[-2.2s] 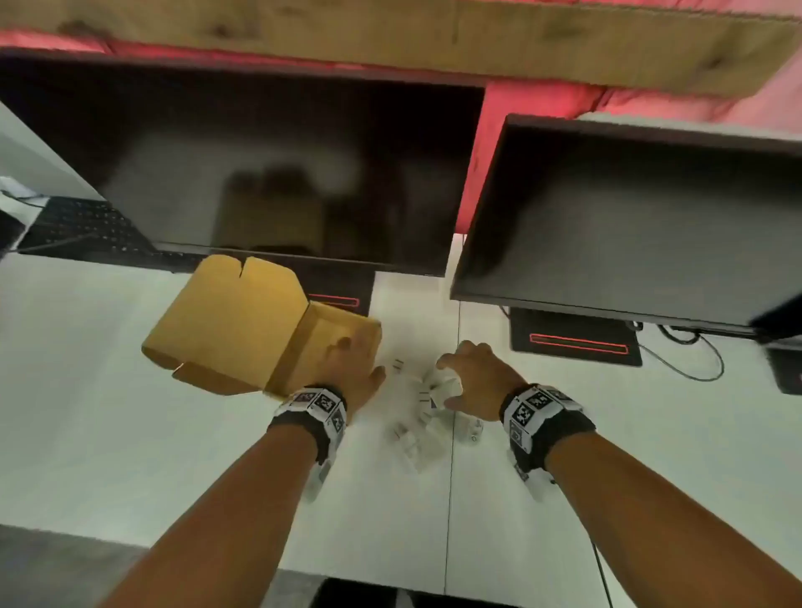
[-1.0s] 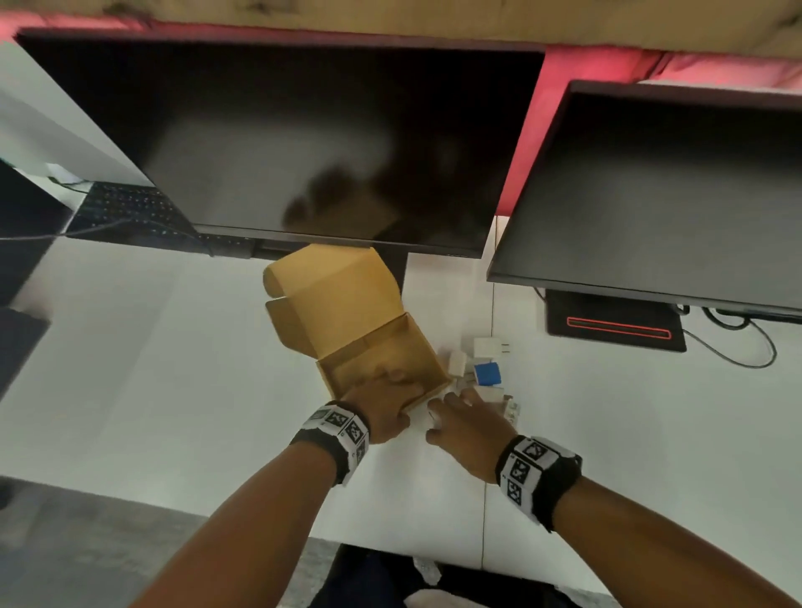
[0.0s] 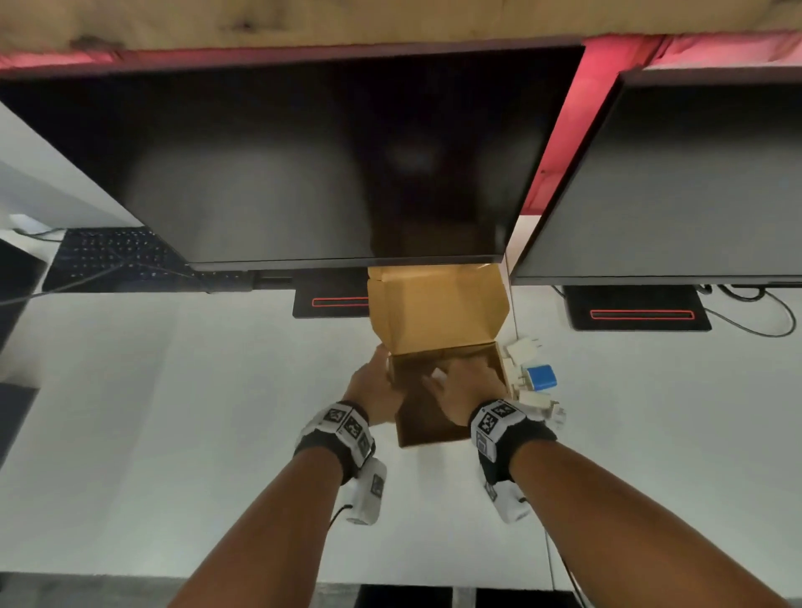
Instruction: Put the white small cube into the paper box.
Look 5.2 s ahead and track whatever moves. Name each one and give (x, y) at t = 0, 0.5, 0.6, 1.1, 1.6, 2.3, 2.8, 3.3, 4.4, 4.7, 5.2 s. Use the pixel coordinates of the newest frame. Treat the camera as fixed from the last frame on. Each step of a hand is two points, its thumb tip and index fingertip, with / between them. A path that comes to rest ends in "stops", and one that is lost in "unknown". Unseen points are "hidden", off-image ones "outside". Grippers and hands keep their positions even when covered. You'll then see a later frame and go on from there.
white cube charger: (439, 375) (412, 376) (411, 379) (411, 384) (409, 384) (409, 374) stops
white cube charger: (524, 351) (524, 351) (524, 351) (529, 349) (508, 346) (433, 374) stops
white cube charger: (535, 401) (535, 401) (535, 401) (535, 401) (535, 401) (535, 401) (537, 399) (538, 382) (456, 371) stops
white cube charger with black marking: (555, 414) (555, 414) (555, 414) (555, 414) (555, 414) (555, 414) (555, 414) (555, 414) (558, 423) (559, 425) (579, 390)
left hand: (403, 386)/(401, 350) (412, 379)/(407, 360) (410, 379)/(405, 361) (411, 372)/(407, 360) (410, 377)/(406, 362) (429, 374)/(410, 361) stops
right hand: (420, 374)/(442, 383) (431, 391)/(421, 391) (441, 381)/(433, 374) (551, 361)/(519, 333) (508, 359)/(517, 340) (449, 399)/(437, 388) (547, 398)/(547, 382) (542, 395)/(543, 389) (467, 380)/(471, 378) (534, 403)/(537, 388) (564, 408)/(585, 392)

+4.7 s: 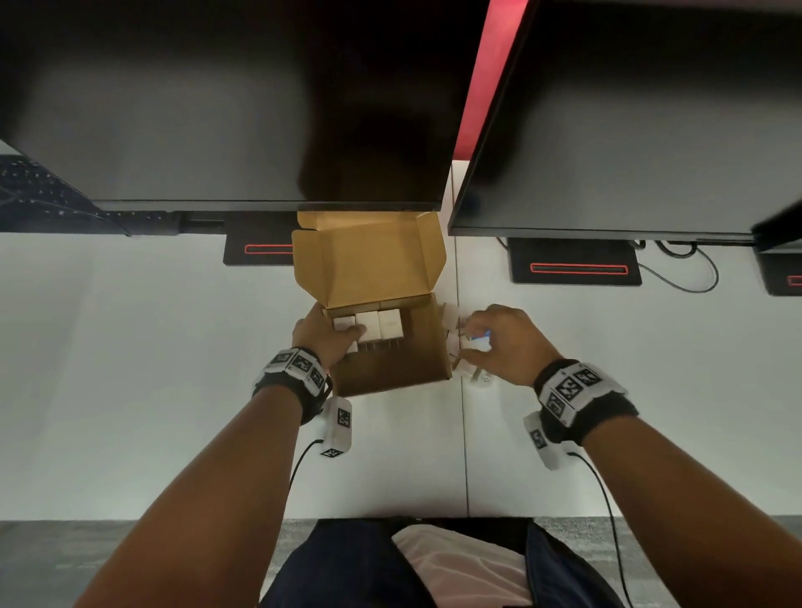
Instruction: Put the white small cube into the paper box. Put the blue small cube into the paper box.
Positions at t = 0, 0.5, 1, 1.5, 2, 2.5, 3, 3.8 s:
white cube charger with black marking: (481, 375) (502, 342) (453, 329) (411, 317) (417, 318) stops
blue cube charger: (479, 335) (479, 335) (479, 335) (479, 335) (476, 329) (464, 316) (388, 364) hidden
left hand: (364, 325)/(344, 311) (362, 324)/(341, 307) (363, 325)/(345, 310) (354, 326)/(345, 313) (344, 336)/(342, 319) (345, 334)/(344, 321) (342, 331)/(346, 321) (367, 325)/(339, 307)
right hand: (462, 354)/(467, 339) (490, 359)/(509, 343) (402, 337)/(407, 318) (417, 348)/(421, 329) (479, 349)/(473, 320) (457, 323)/(466, 308) (398, 372)/(378, 357) (410, 364)/(410, 359)

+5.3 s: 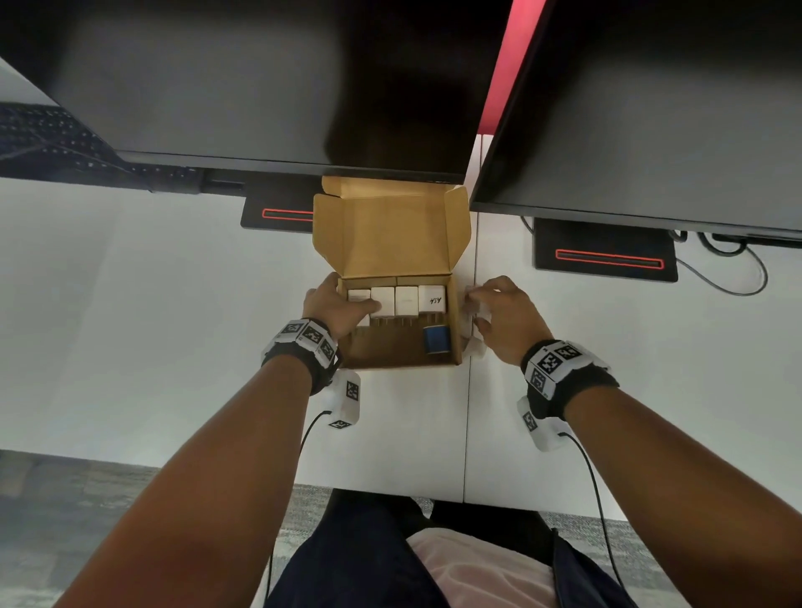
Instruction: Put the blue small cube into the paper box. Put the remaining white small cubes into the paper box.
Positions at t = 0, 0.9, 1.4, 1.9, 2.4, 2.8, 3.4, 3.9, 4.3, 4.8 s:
white cube charger: (472, 305) (434, 327) (412, 340) (410, 340) (411, 340) (411, 340) (412, 339) (414, 338) (411, 344) hidden
smaller white cube charger: (475, 347) hidden hidden (482, 345) (391, 331) stops
right hand: (477, 320)/(468, 303) (405, 343)/(403, 335) (415, 338)/(407, 331) (473, 355)/(467, 342) (398, 341)/(371, 320) (387, 344)/(382, 338) (416, 341)/(406, 330) (419, 343)/(414, 334) (427, 347)/(424, 337) (415, 346)/(416, 348)

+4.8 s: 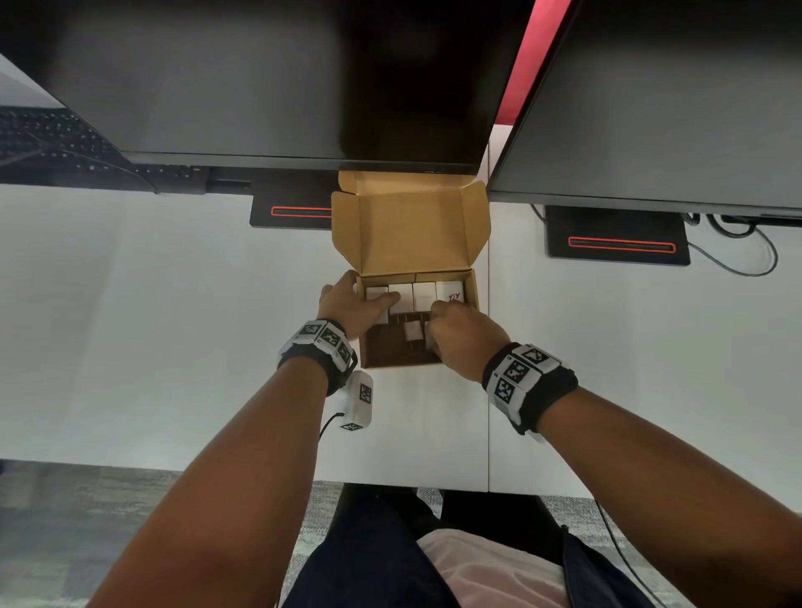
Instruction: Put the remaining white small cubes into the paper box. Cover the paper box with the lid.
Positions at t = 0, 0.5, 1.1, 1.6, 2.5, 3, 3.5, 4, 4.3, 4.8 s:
brown cardboard box with hinged lid: (414, 271) (414, 271) (415, 271) (415, 271) (416, 272) (418, 273) (422, 304) (425, 306) (429, 346) (431, 347)
white cube charger: (377, 296) (376, 296) (375, 295) (377, 295) (385, 348) (385, 348) (385, 348) (385, 348) (385, 348) hidden
smaller white cube charger: (414, 330) (414, 330) (414, 332) (417, 333) (424, 381) (424, 381) (424, 381) (424, 381) (424, 381) hidden
left hand: (395, 291)/(368, 280) (395, 292)/(369, 280) (394, 293)/(367, 279) (399, 301)/(370, 279) (373, 302)/(376, 288) (379, 289)/(379, 269) (339, 273)/(360, 292) (337, 242)/(362, 264) (354, 295)/(368, 295) (379, 311)/(379, 308)
right hand: (435, 338)/(435, 340) (425, 339)/(433, 340) (417, 340)/(419, 343) (420, 343)/(419, 338) (464, 298)/(477, 287) (462, 266)/(493, 239) (517, 227)/(481, 251) (525, 237)/(492, 270) (510, 292)/(493, 299) (487, 315)/(482, 315)

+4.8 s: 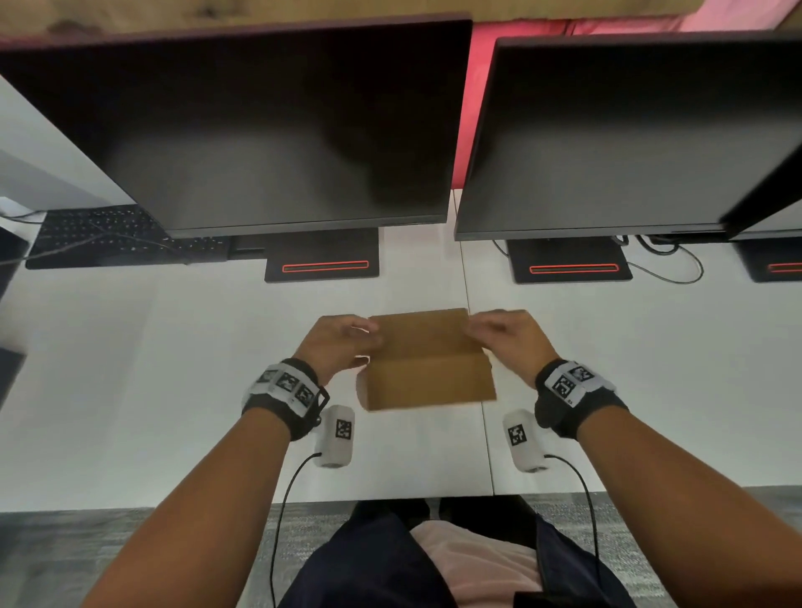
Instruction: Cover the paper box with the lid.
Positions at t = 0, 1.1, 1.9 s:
brown cardboard box with hinged lid: (425, 359) (427, 353) (424, 318)
left hand: (379, 333)/(378, 331) (387, 376)/(378, 387) (390, 364)/(395, 330)
right hand: (467, 325)/(464, 327) (470, 379)/(477, 376) (474, 360)/(466, 336)

